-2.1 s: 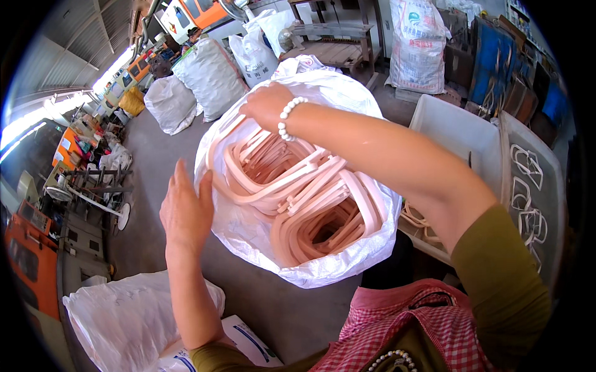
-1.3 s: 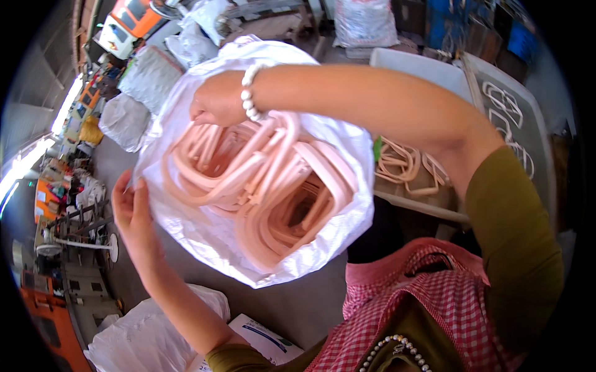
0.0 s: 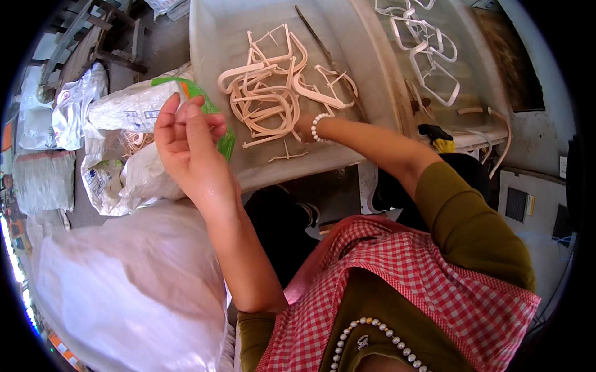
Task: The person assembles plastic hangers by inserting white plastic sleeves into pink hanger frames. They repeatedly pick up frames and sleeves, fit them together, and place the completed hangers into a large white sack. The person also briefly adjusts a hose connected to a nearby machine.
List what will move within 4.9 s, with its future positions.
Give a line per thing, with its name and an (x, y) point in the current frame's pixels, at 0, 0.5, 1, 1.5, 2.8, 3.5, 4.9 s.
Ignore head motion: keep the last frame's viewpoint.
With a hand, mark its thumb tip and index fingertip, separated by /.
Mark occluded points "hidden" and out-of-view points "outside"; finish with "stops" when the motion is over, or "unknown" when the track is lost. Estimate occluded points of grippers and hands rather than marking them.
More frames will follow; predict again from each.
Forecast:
bunch of pink plastic frames: (265, 107) (261, 97) (254, 93) (252, 106) (248, 115) (179, 162) (244, 117)
thin plastic sprue: hidden hidden hidden hidden (250, 39) (330, 3) hidden
left hand: (198, 112)/(182, 101) (203, 91)/(200, 88) (258, 88)/(237, 95) (197, 82)/(201, 85) (231, 72)/(241, 73) (338, 146)/(331, 125) (242, 76)/(247, 82)
right hand: (305, 140)/(301, 133) (299, 137)/(300, 134) (299, 134)/(292, 118) (365, 64)/(349, 68) (328, 51)/(323, 43) (326, 14)/(321, 21) (314, 83)/(301, 75)

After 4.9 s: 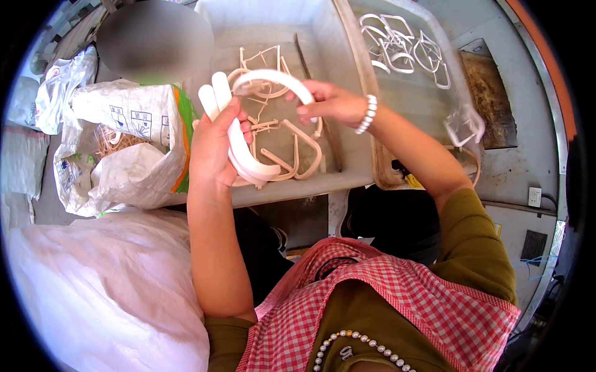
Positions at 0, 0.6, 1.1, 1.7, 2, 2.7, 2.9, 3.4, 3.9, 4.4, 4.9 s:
bunch of pink plastic frames: (237, 139) (257, 143) (292, 163) (255, 138) (238, 124) (223, 123) (225, 125) (258, 127) (287, 137) (266, 145) (227, 129)
pair of pink plastic frames: (279, 98) (306, 135) (258, 105) (340, 71) (323, 119) (343, 63) (349, 72) (332, 118) hidden hidden hidden
thin plastic sprue: hidden hidden (292, 92) (317, 78) (283, 123) (294, 28) outside (273, 58) (251, 74) (295, 29) (301, 20)
left hand: (235, 97)/(238, 105) (237, 102)/(255, 106) (311, 202)/(311, 178) (284, 157)/(276, 146) (262, 107)/(255, 109) (221, 92)/(221, 97) (227, 91)/(227, 94) (250, 111)/(264, 92) (321, 155)/(320, 131) (331, 197)/(334, 168) (315, 152)/(304, 130)
right hand: (299, 114)/(287, 104) (340, 163)/(327, 156) (309, 76)/(290, 45) (360, 64)/(359, 58) (352, 123)/(347, 122) (351, 45)/(345, 50) (400, 37)/(382, 39) (338, 70)/(316, 78) (263, 81)/(257, 70) (308, 34)/(310, 46) (302, 17)/(278, 21)

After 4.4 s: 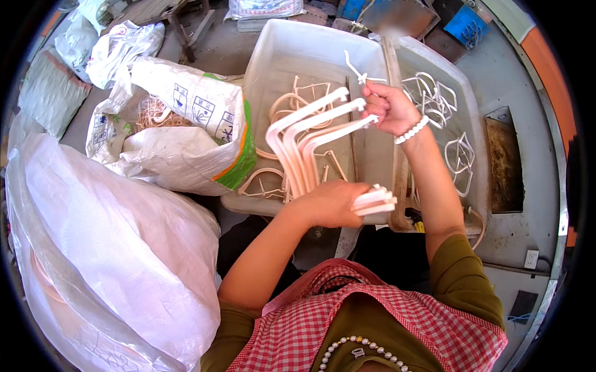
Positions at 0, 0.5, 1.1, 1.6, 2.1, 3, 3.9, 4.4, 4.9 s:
bunch of pink plastic frames: (312, 163) (283, 139) (310, 161) (294, 134) (286, 127) (320, 143) (292, 147) (295, 146) (307, 154)
white plastic frame: hidden hidden hidden hidden hidden (404, 145) (400, 144) (447, 147) (447, 147)
pair of pink plastic frames: hidden hidden hidden hidden hidden hidden (336, 174) (341, 178) (380, 119)
left hand: (356, 219)/(362, 196) (351, 178)/(346, 158) (360, 173)/(355, 160) (289, 97)/(292, 100) (275, 88)/(280, 87) (345, 144)/(341, 129) (296, 126)/(294, 109) (292, 119)/(296, 104) (317, 134)/(315, 122)
right hand: (367, 82)/(367, 91) (366, 66)/(348, 64) outside (313, 136)/(309, 136) (288, 201)/(283, 193) (344, 129)/(337, 130) (396, 101)/(395, 110) (332, 170)/(326, 153) (407, 98)/(406, 97)

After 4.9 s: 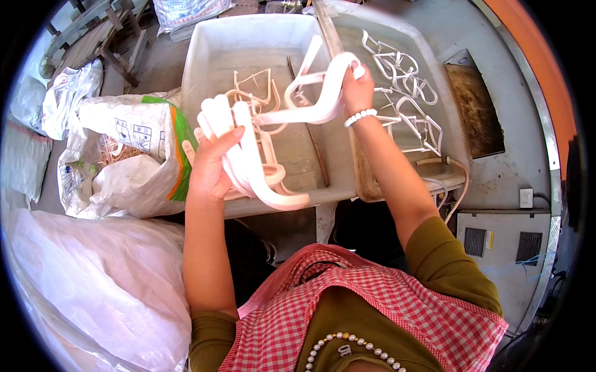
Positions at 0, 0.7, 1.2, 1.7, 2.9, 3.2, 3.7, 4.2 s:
bunch of pink plastic frames: (237, 153) (227, 146) (231, 148) (241, 156) (259, 153) (262, 152) (254, 139) (248, 151)
pair of pink plastic frames: (317, 93) (303, 126) (327, 143) (314, 161) (309, 175) (315, 170) hidden hidden
thin plastic sprue: hidden hidden hidden (281, 104) (281, 118) (310, 62) (346, 12) hidden
left hand: (241, 131)/(239, 118) (219, 125)/(219, 109) (228, 127)/(229, 112) (242, 140)/(252, 117) (261, 159)/(267, 128) (267, 178)/(273, 138) (304, 189)/(305, 162) (268, 135)/(265, 119)
right hand: (340, 64)/(340, 63) (314, 103)/(321, 101) (310, 80)/(309, 82) (303, 79)/(294, 87) (281, 116)/(267, 99) (290, 86)/(282, 86) (343, 29)/(331, 36) (222, 82)/(225, 64)

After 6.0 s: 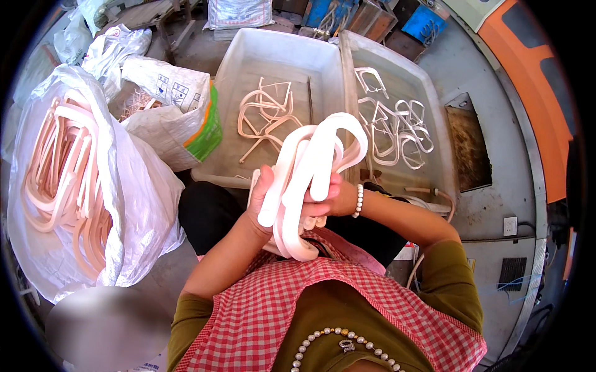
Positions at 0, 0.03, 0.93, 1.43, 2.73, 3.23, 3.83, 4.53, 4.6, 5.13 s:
large white sack: (91, 186) (91, 186) (91, 186) (91, 186) (69, 196) (80, 197) (75, 201) (58, 215) (57, 218) (81, 190)
bunch of pink plastic frames: (305, 181) (306, 182) (303, 210) (285, 12) (75, 227) (77, 241) (77, 241) (66, 216) (62, 229) (62, 229)
left hand: (256, 161)/(319, 152) (260, 161)/(321, 151) (342, 237)/(347, 230) (197, 287)/(153, 279) (129, 299)/(96, 286) (146, 301)/(115, 296) (68, 253)/(44, 206) (89, 209)/(77, 147) (73, 237)/(54, 176) (70, 353)/(58, 336)
right hand: (307, 211)/(292, 195) (305, 211)/(289, 195) (328, 208)/(314, 193) unknown

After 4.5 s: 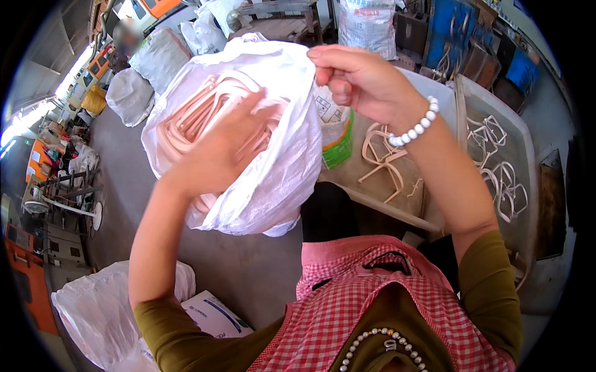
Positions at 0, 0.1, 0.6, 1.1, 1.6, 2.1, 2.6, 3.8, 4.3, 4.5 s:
large white sack: (237, 141) (237, 142) (232, 146) (221, 176) stops
pair of pink plastic frames: (386, 172) (386, 172) (386, 172) (386, 172) (394, 180) (406, 171) (410, 169) (392, 124) (396, 154) (390, 149)
thin plastic sprue: hidden hidden (418, 184) (418, 184) (418, 184) (418, 184) hidden (373, 101) (436, 129) (459, 105)
left hand: (267, 149)/(267, 107) (247, 159)/(244, 115) (167, 237)/(174, 215) (403, 206)/(411, 193) (387, 123)/(383, 120) (383, 120)/(379, 119) (387, 125)/(384, 123) (402, 118)/(402, 123) (418, 189)/(409, 188) (416, 183)/(407, 184)
right hand: (321, 51)/(321, 59) (331, 50)/(327, 56) (408, 95)/(398, 97) (419, 156)/(417, 158) (386, 208)/(388, 208) (387, 194)/(385, 194) (401, 179)/(401, 178) (421, 128)/(419, 126) (429, 123)/(425, 125) (442, 104)/(438, 104)

